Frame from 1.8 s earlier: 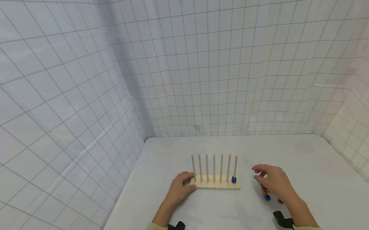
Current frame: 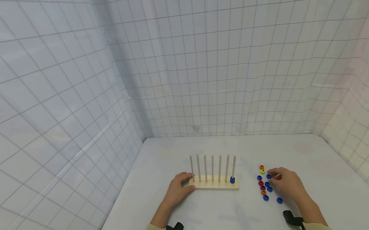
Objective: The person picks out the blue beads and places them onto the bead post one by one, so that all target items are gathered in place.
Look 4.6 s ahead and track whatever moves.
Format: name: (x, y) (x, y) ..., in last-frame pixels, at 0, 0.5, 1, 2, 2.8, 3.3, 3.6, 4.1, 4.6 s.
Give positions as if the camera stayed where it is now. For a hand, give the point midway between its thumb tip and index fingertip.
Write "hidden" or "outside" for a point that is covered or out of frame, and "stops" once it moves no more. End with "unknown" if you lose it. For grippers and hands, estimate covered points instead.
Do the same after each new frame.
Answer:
blue bead: (269, 176) (269, 176) (269, 178) (270, 176) (271, 172) (270, 171) (269, 169) (267, 165) (261, 163)
right hand: (262, 177) (262, 178) (263, 179) (263, 178) (264, 174) (263, 172) (262, 170) (260, 166) (254, 164)

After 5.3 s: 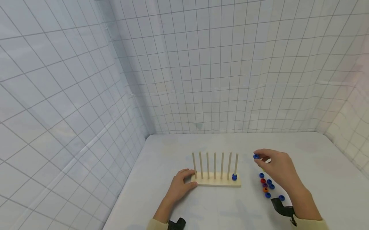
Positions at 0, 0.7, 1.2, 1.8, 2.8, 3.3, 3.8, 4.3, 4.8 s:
blue bead: (256, 157) (251, 154) (247, 152) (243, 151) (238, 152) (238, 152) (238, 154) (237, 157) (237, 158)
right hand: (249, 157) (244, 155) (239, 153) (235, 152) (231, 152) (230, 153) (230, 155) (230, 157) (230, 158)

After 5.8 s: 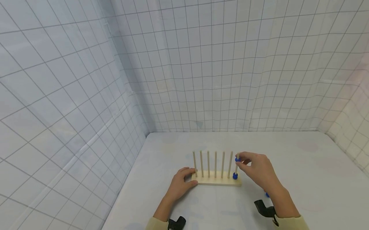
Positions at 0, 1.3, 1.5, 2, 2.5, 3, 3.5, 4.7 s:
blue bead: (237, 160) (237, 164) (237, 164) (237, 166) (237, 167) (236, 168) (236, 169) (236, 172)
right hand: (231, 161) (230, 165) (230, 166) (230, 167) (230, 167) (230, 169) (229, 170) (228, 173)

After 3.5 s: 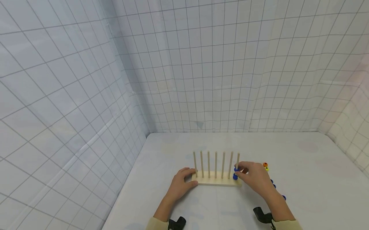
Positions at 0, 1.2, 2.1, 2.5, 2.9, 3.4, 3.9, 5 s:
right hand: (230, 171) (229, 173) (229, 174) (235, 170) (245, 167) (253, 169) (255, 172) (254, 174)

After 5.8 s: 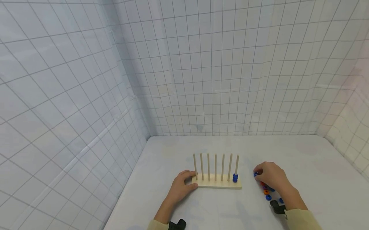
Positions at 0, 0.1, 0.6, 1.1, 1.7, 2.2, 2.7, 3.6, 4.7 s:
blue bead: (255, 174) (255, 174) (255, 171) (253, 168) (252, 164) (251, 160) (250, 157) (246, 153) (240, 153)
right hand: (249, 176) (249, 175) (248, 172) (246, 170) (245, 165) (244, 161) (243, 157) (239, 154) (233, 153)

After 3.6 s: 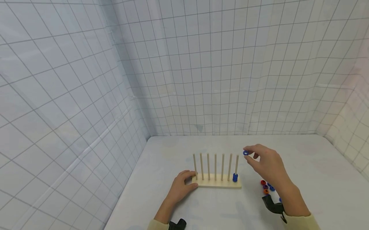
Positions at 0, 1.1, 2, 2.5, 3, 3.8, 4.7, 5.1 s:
blue bead: (246, 153) (240, 153) (238, 154) (238, 155) (238, 157) (237, 159) stops
right hand: (239, 154) (233, 153) (231, 155) (231, 156) (231, 158) (231, 160) stops

